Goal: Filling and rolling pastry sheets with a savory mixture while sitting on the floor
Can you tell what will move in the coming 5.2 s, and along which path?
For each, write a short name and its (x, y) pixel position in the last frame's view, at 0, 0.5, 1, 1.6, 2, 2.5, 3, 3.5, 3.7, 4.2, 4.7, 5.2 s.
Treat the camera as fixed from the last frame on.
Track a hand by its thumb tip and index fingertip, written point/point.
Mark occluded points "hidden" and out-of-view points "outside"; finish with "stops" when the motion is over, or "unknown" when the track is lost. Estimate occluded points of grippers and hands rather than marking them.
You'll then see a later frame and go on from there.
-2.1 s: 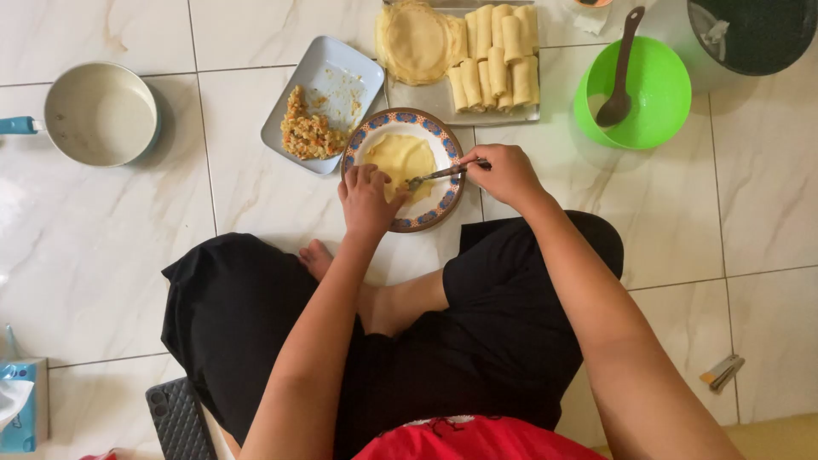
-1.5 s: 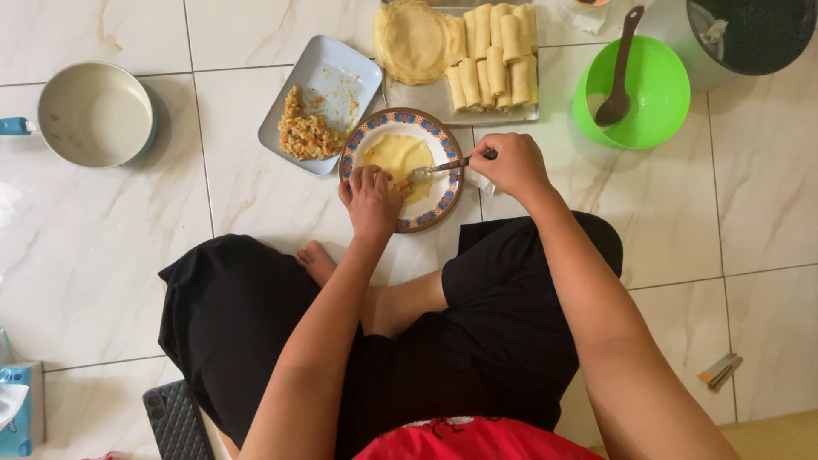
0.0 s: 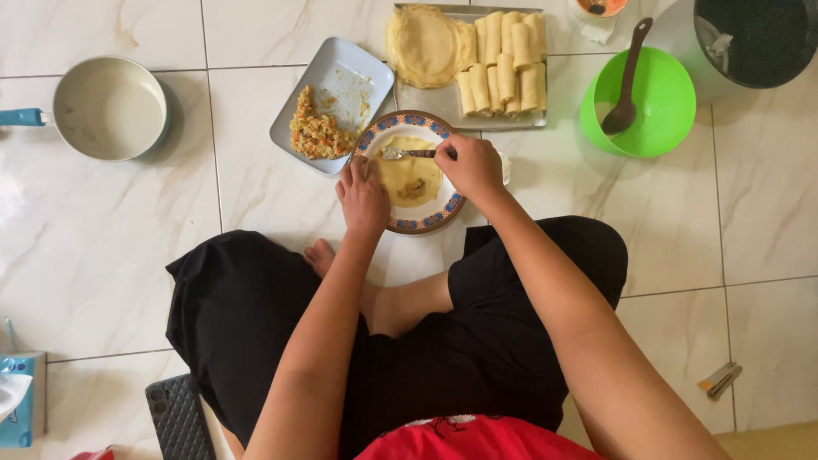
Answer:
metal fork with dark handle: (418, 153) (417, 157) (376, 120) stops
left hand: (381, 191)/(375, 167) (382, 188)/(373, 159) (363, 174)/(353, 155) (397, 200)/(395, 197) (396, 196)/(396, 190) (408, 207)/(401, 196) (407, 194)/(400, 189) (402, 182)/(398, 185) (402, 181)/(397, 184) (396, 180)/(395, 180) (406, 188)/(415, 184) (407, 189)/(416, 183)
right hand: (439, 153)/(438, 155) (437, 152)/(436, 153) (395, 126)/(394, 119) (434, 196)/(435, 193) (417, 199)/(425, 199) (418, 191)/(423, 194) (415, 180)/(426, 182) (419, 181)/(411, 170) (416, 180)/(413, 177) (414, 181)/(411, 177) (443, 160)/(444, 155) (436, 170)/(441, 167)

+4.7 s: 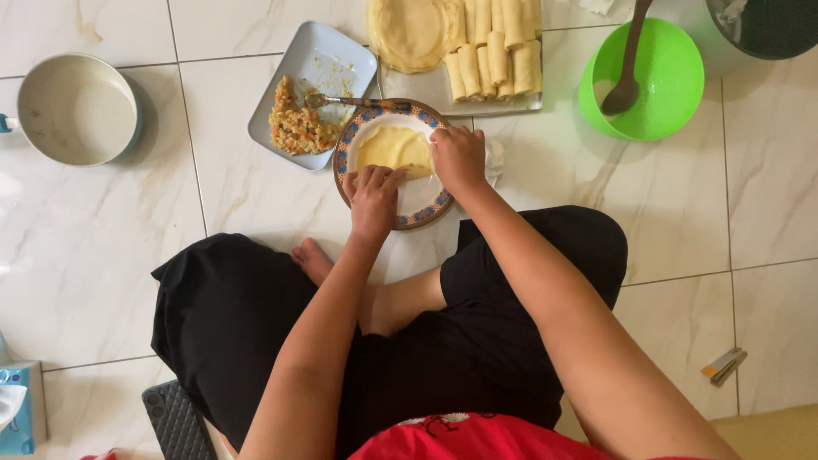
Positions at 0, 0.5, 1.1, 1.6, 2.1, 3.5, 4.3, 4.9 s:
left hand: (394, 179)/(402, 175) (394, 180)/(404, 174) (394, 180)/(404, 172) (395, 179)/(405, 171) (390, 180)/(401, 172) (379, 183)/(369, 189) (394, 185)/(391, 182) (389, 175)/(387, 166)
right hand: (433, 146)/(433, 141) (426, 157)/(432, 155) (422, 146)/(423, 148) (408, 160)/(408, 140) (404, 168)/(411, 139) (404, 157)/(400, 136) (401, 175)/(402, 140) (404, 171)/(402, 140)

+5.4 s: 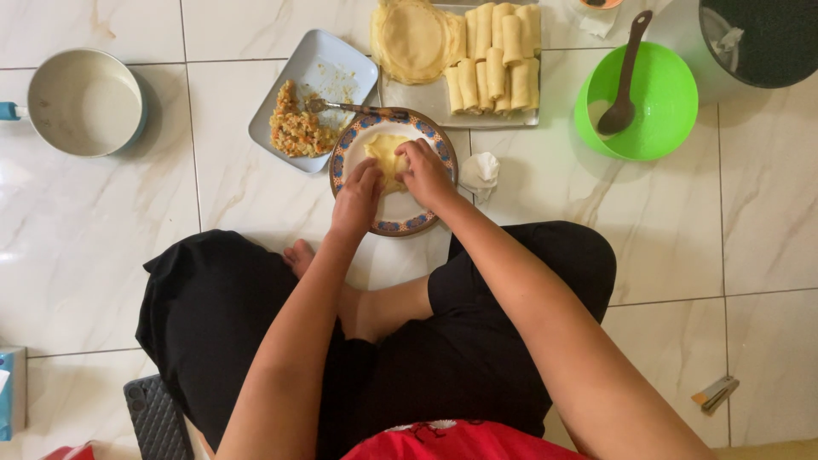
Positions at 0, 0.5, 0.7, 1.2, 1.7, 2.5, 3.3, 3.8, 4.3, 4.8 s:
left hand: (382, 183)/(381, 174) (388, 201)/(384, 182) (383, 202)/(383, 182) (383, 205)/(380, 187) (380, 190)/(379, 183) (374, 170)/(377, 172) (383, 183)/(378, 181) (382, 176)/(373, 178) (382, 168)/(376, 168) (379, 175)/(375, 167)
right hand: (397, 179)/(396, 153) (403, 185)/(394, 178) (400, 183)/(395, 176) (402, 199)/(396, 184) (397, 195)/(396, 180) (397, 170)/(400, 176) (396, 182)/(397, 173) (401, 180)/(397, 170) stops

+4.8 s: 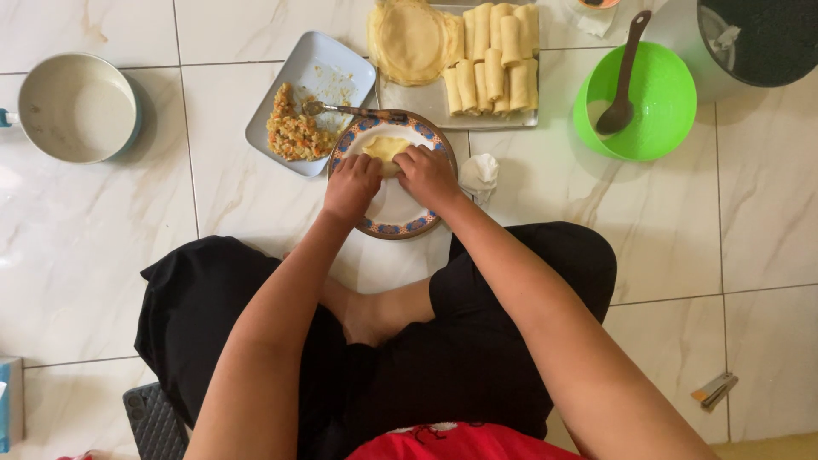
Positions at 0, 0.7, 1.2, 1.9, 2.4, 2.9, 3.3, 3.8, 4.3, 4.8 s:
left hand: (378, 173)/(373, 166) (380, 175)/(373, 163) (382, 179)/(376, 168) (386, 184)/(381, 175) (384, 175)/(379, 174) (387, 185)/(383, 176) (383, 173)/(378, 167) (385, 172)/(376, 163) (375, 148)/(371, 150) (354, 147)/(352, 141)
right hand: (399, 173)/(396, 161) (403, 170)/(399, 159) (405, 172)/(401, 162) (407, 180)/(407, 173) (407, 168)/(405, 168) (413, 186)/(408, 165) (410, 176)/(407, 166) (405, 173)/(401, 156) (403, 148)/(400, 145) (394, 159)/(384, 135)

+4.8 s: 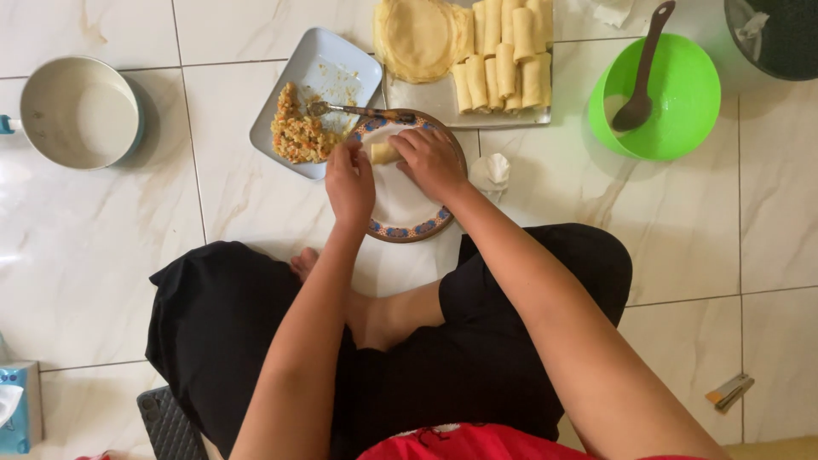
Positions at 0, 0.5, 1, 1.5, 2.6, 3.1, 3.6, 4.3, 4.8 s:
yellow pastry sheet with filling: (386, 152) (382, 156) (386, 163) (400, 168) (439, 88) stops
left hand: (360, 155)/(358, 148) (378, 167)/(372, 164) (385, 168)/(371, 160) (394, 163)/(389, 156) (437, 84)/(426, 92) (443, 87)/(429, 92) (444, 93)/(423, 84) (403, 75)/(412, 65) (398, 65)/(408, 67)
right hand: (401, 165)/(391, 141) (388, 169)/(383, 148) (393, 168)/(389, 153) (406, 158)/(400, 144) (455, 103)/(456, 87) (450, 112)/(450, 101) (442, 117)/(446, 110) stops

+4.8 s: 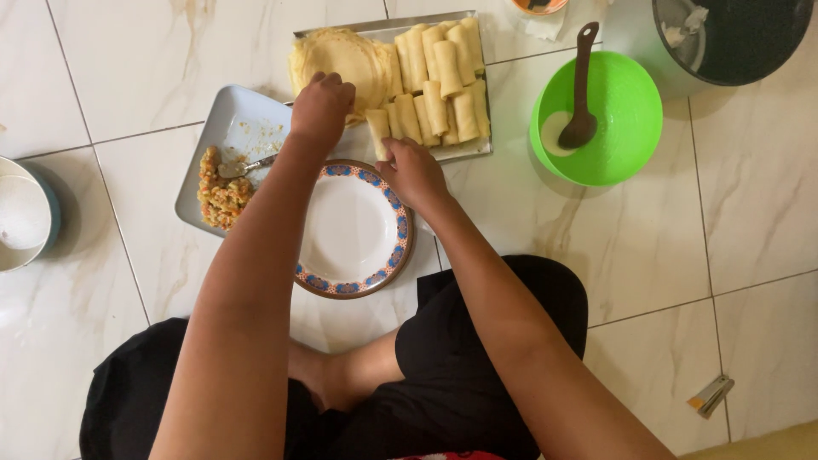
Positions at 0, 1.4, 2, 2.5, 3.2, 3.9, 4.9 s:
metal fork with dark handle: (267, 161) (267, 161) (267, 161) (267, 161) (267, 161) (267, 161) (292, 154)
plain yellow pastry sheet: (337, 70) (360, 112) (357, 212) (349, 220) (350, 224) (342, 222) (336, 215)
left hand: (333, 107)/(342, 108) (355, 72)/(354, 73) (331, 216)/(315, 203) (331, 248)/(317, 220) (334, 231)/(321, 210) (319, 194)/(305, 191) (307, 190)/(277, 173)
right hand: (378, 165)/(384, 156) (392, 123)/(387, 109) (373, 202)/(366, 178) (368, 217)/(364, 181) (357, 214)/(352, 180) (358, 189)/(345, 173) (326, 148)/(331, 130)

